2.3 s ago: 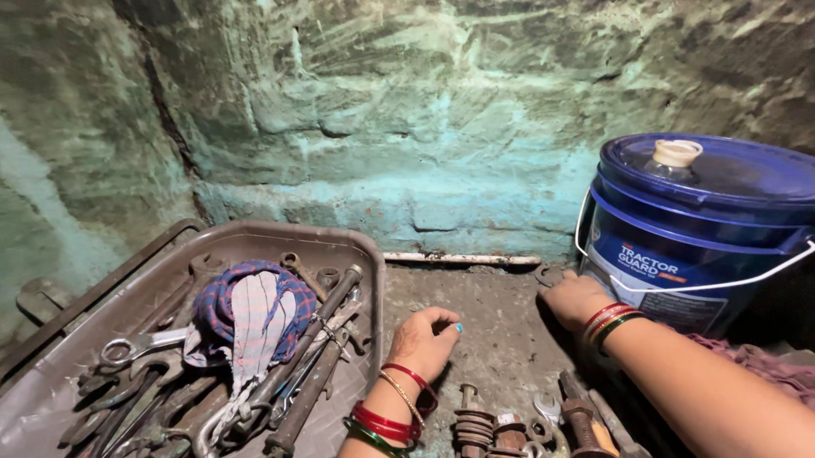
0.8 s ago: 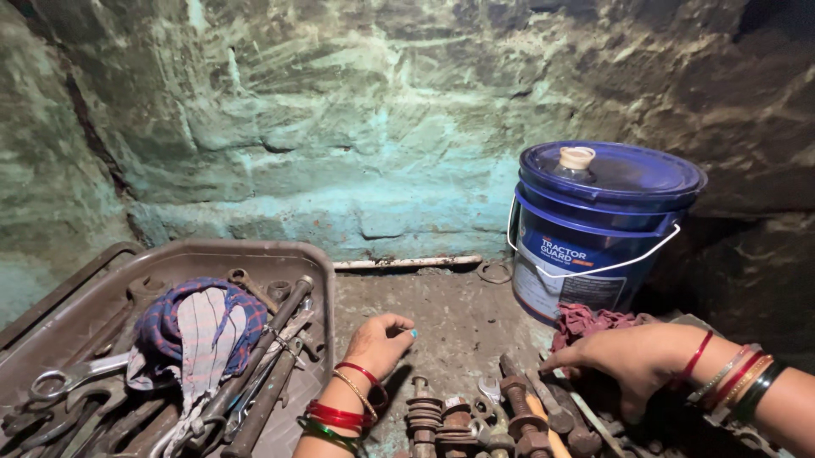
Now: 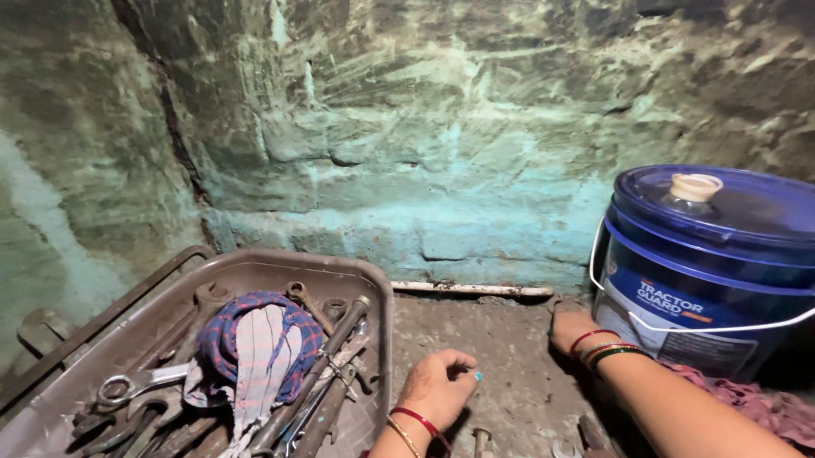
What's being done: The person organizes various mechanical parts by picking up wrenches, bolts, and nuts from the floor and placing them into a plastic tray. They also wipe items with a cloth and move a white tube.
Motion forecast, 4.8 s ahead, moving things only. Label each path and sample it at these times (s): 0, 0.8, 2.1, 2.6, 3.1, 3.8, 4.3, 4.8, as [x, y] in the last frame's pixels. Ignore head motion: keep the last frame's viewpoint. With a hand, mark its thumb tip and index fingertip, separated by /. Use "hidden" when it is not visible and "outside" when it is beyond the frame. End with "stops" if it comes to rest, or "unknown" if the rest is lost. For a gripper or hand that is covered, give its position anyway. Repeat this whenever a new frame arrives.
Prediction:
white tube: [471, 289] [471, 289] [471, 289] [471, 289] [460, 290] [458, 290] [504, 302] [546, 321]
left hand: [473, 376]/[470, 366] [477, 379]/[474, 367] [473, 380]/[469, 369] [466, 390]/[445, 369] [472, 390]/[426, 352] [470, 384]/[428, 357] [472, 383]/[431, 355] [473, 382]/[435, 357]
right hand: [559, 324]/[559, 314] outside outside [584, 356]/[575, 338] [530, 307]/[526, 294] [525, 284]/[527, 291] [599, 322]/[598, 315] [671, 365]/[658, 355]

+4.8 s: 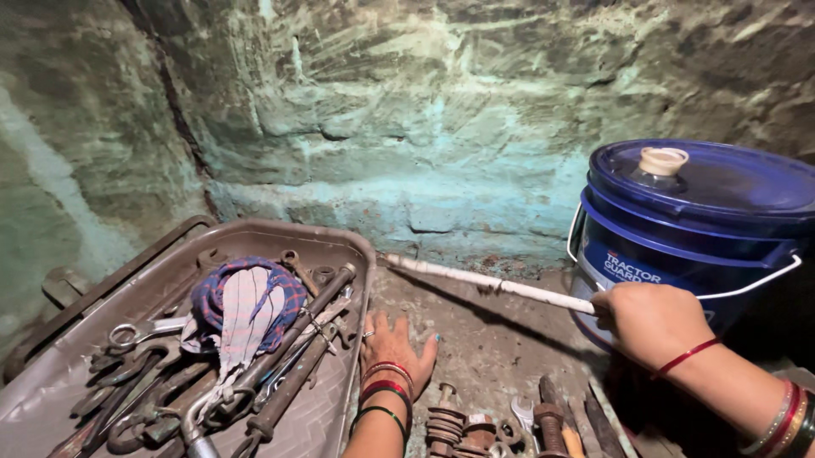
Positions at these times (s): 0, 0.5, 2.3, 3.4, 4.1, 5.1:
brown plastic tray: [210, 346] [210, 346] [210, 346] [210, 346] [214, 367] [213, 366]
left hand: [435, 341]/[403, 319] [434, 339]/[403, 321] [439, 344]/[407, 318] [297, 287]/[283, 278] [76, 360]/[31, 344] [85, 388]/[64, 383]
right hand: [611, 326]/[602, 317] [594, 346]/[592, 326] [697, 329]/[718, 281] [410, 354]/[421, 330] [356, 338]/[356, 338] [366, 380]/[367, 372]

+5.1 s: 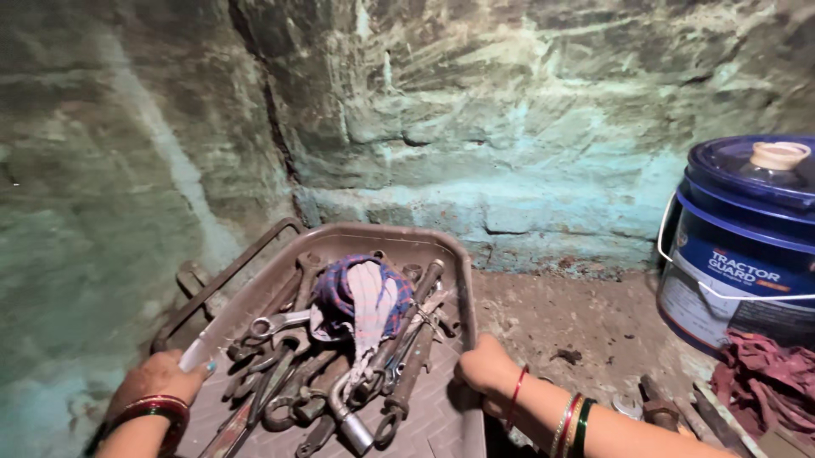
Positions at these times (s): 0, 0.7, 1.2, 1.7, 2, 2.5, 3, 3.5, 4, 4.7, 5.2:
blue checkered cloth: [360, 299] [372, 298] [412, 221] [607, 243] outside outside outside outside outside hidden hidden
brown plastic tray: [337, 350] [331, 343] [396, 316] [396, 316] [396, 316] [396, 316] [396, 316] [396, 316] [396, 316] [396, 316] [320, 384]
left hand: [207, 368]/[188, 363] [373, 294]/[325, 253] [396, 228]/[360, 170] [578, 251]/[544, 208] [518, 282]/[501, 250] [501, 329]/[480, 287] [508, 333]/[481, 289] [504, 333]/[480, 291] [491, 329]/[473, 299] [494, 327]/[472, 296] [399, 276]/[366, 250]
right hand: [460, 372]/[459, 365] [465, 376]/[473, 347] [480, 321]/[512, 264] [591, 284]/[606, 218] outside/[802, 228] outside outside outside outside [695, 371]/[676, 331] [445, 317]/[470, 286]

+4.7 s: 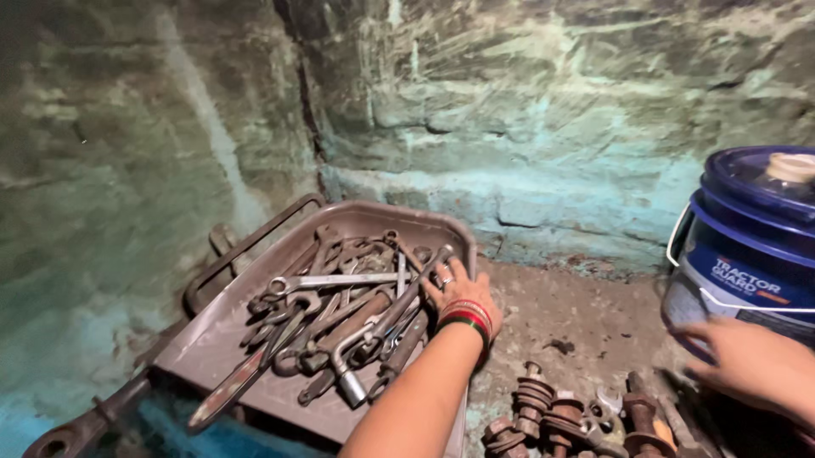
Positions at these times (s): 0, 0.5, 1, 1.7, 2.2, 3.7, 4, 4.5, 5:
brown plastic tray: [337, 324] [340, 332] [349, 320] [350, 317] [347, 316] [340, 303] stops
L-shaped socket wrench: [392, 313] [392, 313] [392, 313] [392, 313] [392, 313] [392, 313] [392, 313] [425, 276] [426, 277]
bunch of long rusty tools: [405, 346] [405, 346] [405, 346] [405, 346] [405, 346] [405, 346] [431, 306] stops
left hand: [496, 307]/[479, 278] [411, 253]/[382, 226] [273, 271]/[254, 270] [258, 296]/[236, 293] [258, 299]/[234, 290] [432, 340]/[390, 283] [433, 335]/[400, 282] [430, 341]/[401, 293] [409, 297]/[400, 291]
right hand: [691, 369]/[678, 330] [452, 297]/[479, 270] [466, 300]/[481, 280] [472, 303]/[479, 302] [473, 306]/[480, 300] [446, 290]/[448, 312] [445, 289]/[449, 313] [452, 288]/[437, 311] [464, 280]/[434, 309]

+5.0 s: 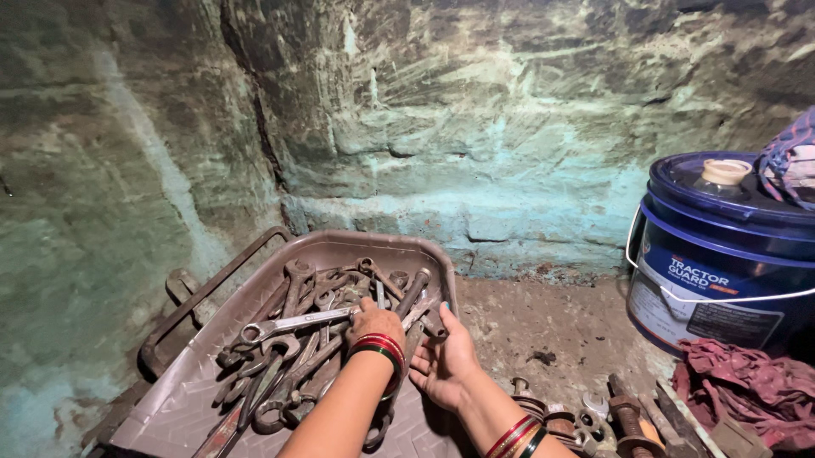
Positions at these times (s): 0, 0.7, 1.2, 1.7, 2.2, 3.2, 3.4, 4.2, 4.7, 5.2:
L-shaped socket wrench: [405, 305] [418, 312] [418, 295] [509, 304] [649, 361] [665, 404] [670, 408] [716, 456] [666, 343] [693, 383]
bunch of long rusty tools: [411, 337] [422, 339] [419, 354] [551, 342] [688, 372] [672, 384] [673, 387] [662, 376] stops
left hand: [387, 327]/[378, 321] [407, 336]/[397, 329] [421, 320]/[405, 317] [534, 286]/[509, 295] [649, 336]/[649, 348] [635, 369]/[649, 365] [615, 363]/[635, 356] [554, 365]/[534, 368] [554, 372]/[544, 359] [486, 307]/[471, 307]
right hand: [443, 304]/[414, 336] [443, 304]/[400, 326] [425, 305]/[401, 310] [530, 280]/[518, 293] [656, 327]/[655, 336] [664, 358]/[655, 353] [671, 365]/[653, 351] [764, 447]/[742, 434] [716, 377]/[677, 348] [611, 384]/[609, 357]

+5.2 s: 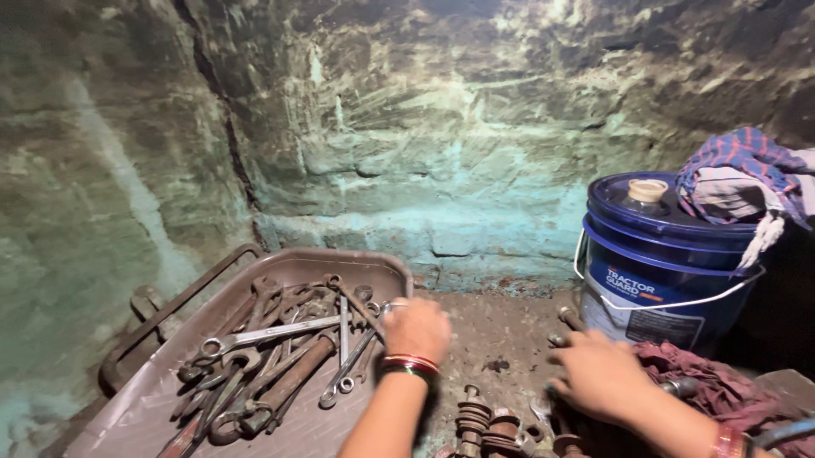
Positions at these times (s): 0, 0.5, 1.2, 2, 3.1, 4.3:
rusty ring spanner bunch: [360, 308] [357, 308] [362, 301] [420, 276] hidden hidden
small silver spanner: [344, 336] [339, 319] [341, 321] [359, 271] [344, 343] [344, 343]
left hand: [441, 318]/[428, 320] [361, 356]/[356, 355] [357, 361]/[352, 345] [370, 305]/[369, 308] [630, 382]/[617, 378] [406, 315]/[400, 314]
right hand: [552, 387]/[552, 362] [391, 322]/[382, 316] [370, 317]/[379, 320] [418, 298]/[414, 298] [632, 363]/[640, 362] [525, 354]/[522, 338]

